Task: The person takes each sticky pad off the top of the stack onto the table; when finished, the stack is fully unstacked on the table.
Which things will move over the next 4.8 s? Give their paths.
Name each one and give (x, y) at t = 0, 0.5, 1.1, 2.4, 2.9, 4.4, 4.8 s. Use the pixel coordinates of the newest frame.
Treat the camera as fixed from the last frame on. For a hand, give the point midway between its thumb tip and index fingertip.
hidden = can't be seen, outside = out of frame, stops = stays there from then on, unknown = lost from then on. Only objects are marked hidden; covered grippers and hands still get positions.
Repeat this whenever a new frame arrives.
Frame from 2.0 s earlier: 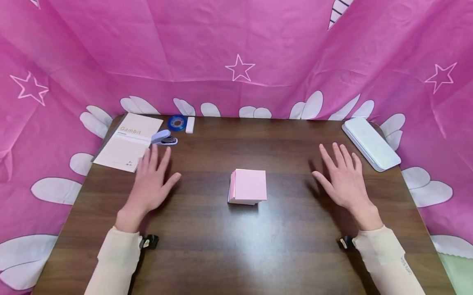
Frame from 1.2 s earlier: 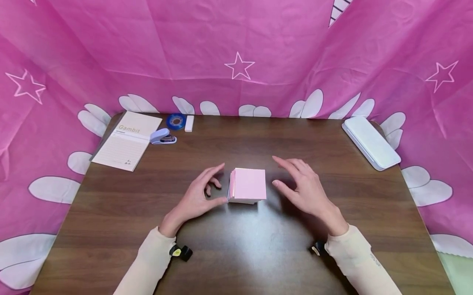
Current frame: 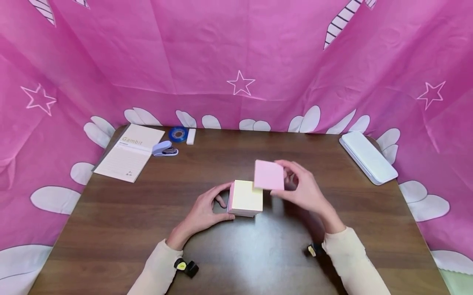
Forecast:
pink sticky pad: (269, 175) (286, 158) (287, 150) stops
yellow sticky pad: (248, 196) (248, 196) (248, 196) (248, 196) (248, 195) (313, 156) (311, 152)
right hand: (265, 177) (281, 159) (282, 151) (249, 186) (244, 195) (306, 159) (303, 154)

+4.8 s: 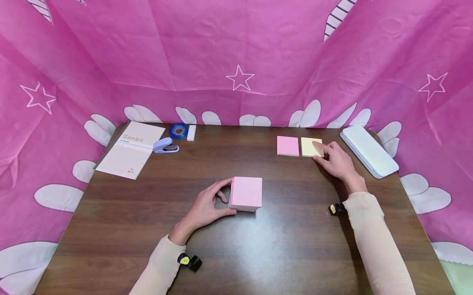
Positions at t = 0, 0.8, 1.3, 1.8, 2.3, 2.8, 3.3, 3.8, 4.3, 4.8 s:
pink sticky pad: (248, 192) (248, 192) (248, 192) (247, 192) (252, 188) (291, 170) (334, 161) (339, 161) (337, 150) (336, 149)
right hand: (304, 150) (292, 152) (259, 175) (242, 193) (247, 189) (285, 172) (326, 163) (331, 162) (327, 155) (327, 152)

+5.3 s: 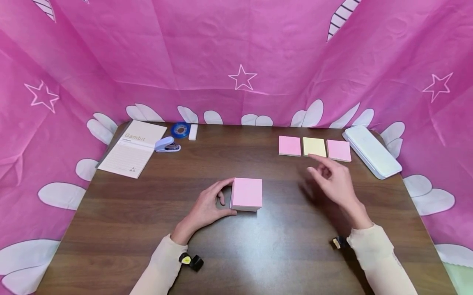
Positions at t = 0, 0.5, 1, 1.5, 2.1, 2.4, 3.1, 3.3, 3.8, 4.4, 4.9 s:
pink sticky pad: (248, 193) (248, 193) (248, 191) (257, 187) (286, 173) (289, 173) (288, 169) stops
right hand: (300, 163) (256, 184) (243, 193) (252, 188) (280, 174) (283, 174) (282, 169) (282, 169) (269, 171) (245, 190) (242, 193)

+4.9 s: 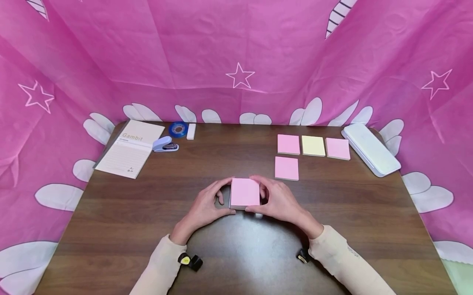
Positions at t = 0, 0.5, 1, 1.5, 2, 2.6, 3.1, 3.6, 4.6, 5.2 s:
pink sticky pad: (245, 192) (267, 185) (305, 174) (313, 172) stops
pink sticky pad: hidden (245, 194) (245, 194) (245, 194) (245, 194) (245, 194) (245, 194) (245, 194) (268, 185) (318, 174)
right hand: (240, 193) (261, 186) (298, 175) (307, 172) (309, 172) (301, 165) (268, 179) (243, 192) (265, 186) (313, 175)

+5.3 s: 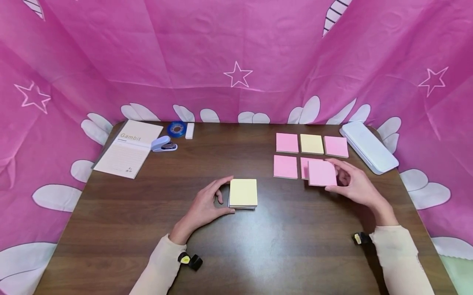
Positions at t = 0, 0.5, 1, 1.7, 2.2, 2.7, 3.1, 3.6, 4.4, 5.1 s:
pink sticky pad: (322, 174) (340, 174) stops
yellow sticky pad: (243, 193) (243, 193) (243, 193) (243, 193) (243, 193) (243, 193) (244, 192) (245, 193) (280, 192) (285, 193)
right hand: (317, 174) (334, 176) (335, 174) (328, 168) (284, 176) (250, 188) (240, 192) (240, 193) (274, 193) (281, 195)

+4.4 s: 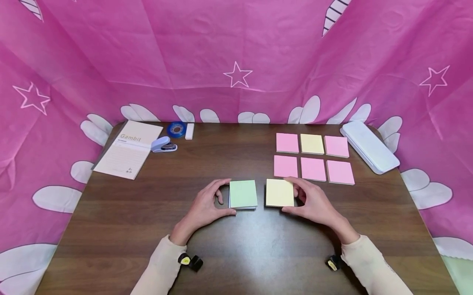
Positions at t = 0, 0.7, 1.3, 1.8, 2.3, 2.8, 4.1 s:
green sticky pad: (243, 193) (243, 193) (243, 193) (243, 193) (243, 193) (243, 195) (310, 193)
right hand: (275, 193) (281, 195) (279, 193) (257, 193) (241, 194) (241, 195) (304, 196)

